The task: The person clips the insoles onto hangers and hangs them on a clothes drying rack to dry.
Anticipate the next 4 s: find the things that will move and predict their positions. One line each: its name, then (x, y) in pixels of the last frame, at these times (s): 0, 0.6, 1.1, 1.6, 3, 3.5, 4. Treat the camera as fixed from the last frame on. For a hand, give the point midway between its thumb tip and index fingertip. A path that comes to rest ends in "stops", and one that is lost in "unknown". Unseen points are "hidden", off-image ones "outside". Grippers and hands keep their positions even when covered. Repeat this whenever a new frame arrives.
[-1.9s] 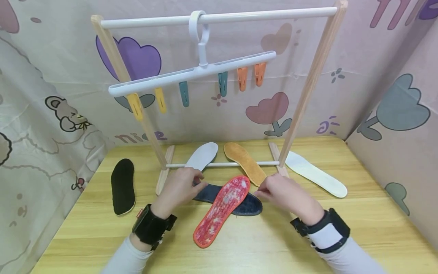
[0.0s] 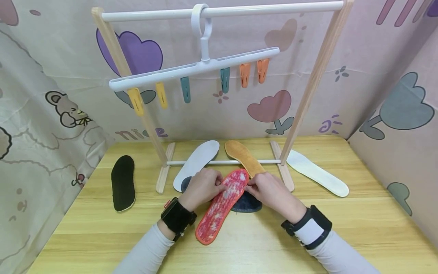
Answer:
red patterned insole: (223, 205) (225, 200) (225, 194) (226, 188) (223, 179) (219, 176) (218, 173)
left hand: (228, 189) (227, 182) (227, 178) (225, 175) (216, 169) (213, 168) (211, 166)
right hand: (248, 190) (248, 185) (247, 177) (245, 170) (237, 159) (233, 157) (231, 156)

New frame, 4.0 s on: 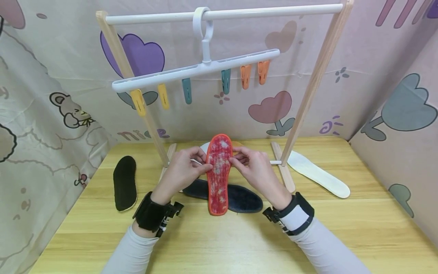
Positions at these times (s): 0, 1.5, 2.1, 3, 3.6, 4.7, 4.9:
red patterned insole: (218, 174) (206, 168) (197, 165) (180, 161) (173, 162) (163, 159) (160, 158)
left hand: (212, 167) (199, 162) (189, 159) (171, 154) (164, 153) (152, 150) (149, 150)
right hand: (232, 157) (219, 156) (213, 150) (190, 141) (167, 131) (145, 105) (142, 103)

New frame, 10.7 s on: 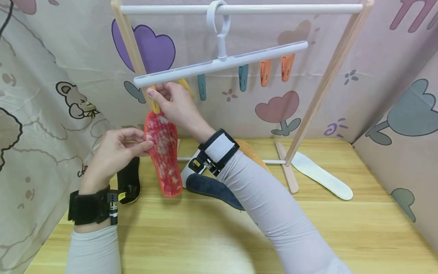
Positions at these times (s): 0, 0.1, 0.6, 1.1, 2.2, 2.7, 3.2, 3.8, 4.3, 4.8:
red patterned insole: (165, 154) (165, 154) (165, 153) (164, 149) (165, 148) (170, 142) (174, 143) (173, 139) stops
left hand: (152, 142) (153, 142) (152, 142) (151, 139) (151, 140) (152, 140) (152, 141) (149, 140) (141, 141) (129, 148)
right hand: (151, 90) (150, 91) (152, 91) (151, 91) (154, 95) (159, 100) (168, 104) (181, 112) (176, 125) (155, 146)

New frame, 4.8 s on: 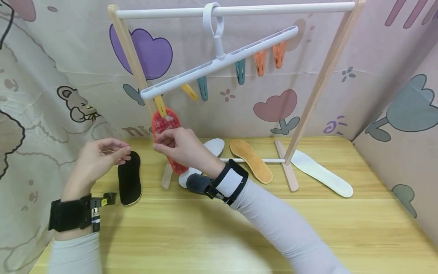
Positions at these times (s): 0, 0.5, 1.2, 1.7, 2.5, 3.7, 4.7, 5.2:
black insole: (129, 178) (129, 178) (129, 178) (129, 178) (130, 178) (132, 183) (135, 193) (134, 192)
left hand: (129, 149) (125, 153) (122, 160) (120, 164) (123, 173) (118, 179) (125, 182) (118, 180)
right hand: (155, 147) (144, 158) (140, 168) (146, 172) (149, 187) (146, 195) (144, 190) (143, 189)

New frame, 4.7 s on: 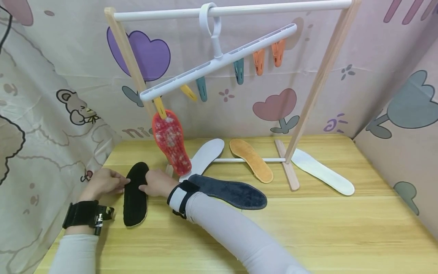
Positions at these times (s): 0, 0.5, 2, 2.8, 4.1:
black insole: (136, 194) (134, 193) (134, 178) (150, 167) (187, 141)
left hand: (125, 183) (119, 182) (115, 174) (131, 164) (172, 137)
right hand: (145, 192) (143, 190) (146, 173) (163, 164) (200, 139)

